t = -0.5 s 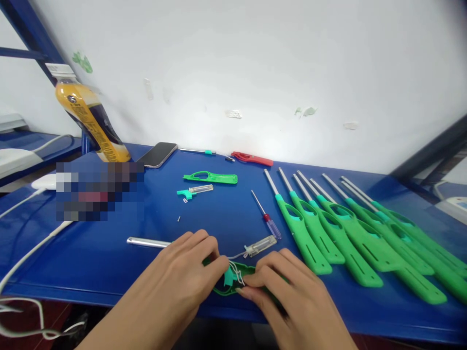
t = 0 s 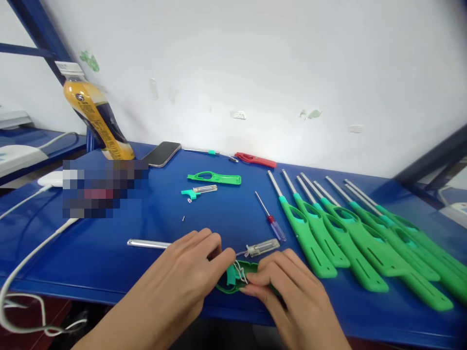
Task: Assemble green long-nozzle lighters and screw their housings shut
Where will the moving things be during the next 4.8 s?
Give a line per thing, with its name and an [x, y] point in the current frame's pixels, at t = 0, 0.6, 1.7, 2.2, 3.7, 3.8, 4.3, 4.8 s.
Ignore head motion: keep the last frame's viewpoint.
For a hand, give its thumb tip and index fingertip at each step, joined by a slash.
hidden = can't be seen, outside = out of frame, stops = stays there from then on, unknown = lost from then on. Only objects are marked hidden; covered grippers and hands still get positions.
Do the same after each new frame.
left hand: [191, 265]/[224, 274] [190, 270]/[226, 272] [210, 274]/[225, 286] [218, 270]/[226, 285] [205, 243]/[225, 241] [202, 245]/[218, 240] [204, 250]/[218, 251] [205, 249]/[221, 262]
right hand: [249, 278]/[253, 292] [251, 278]/[253, 298] [254, 280]/[250, 295] [255, 278]/[246, 269] [257, 279]/[255, 258] [259, 277]/[258, 251] [263, 284]/[255, 272] [261, 283]/[253, 270]

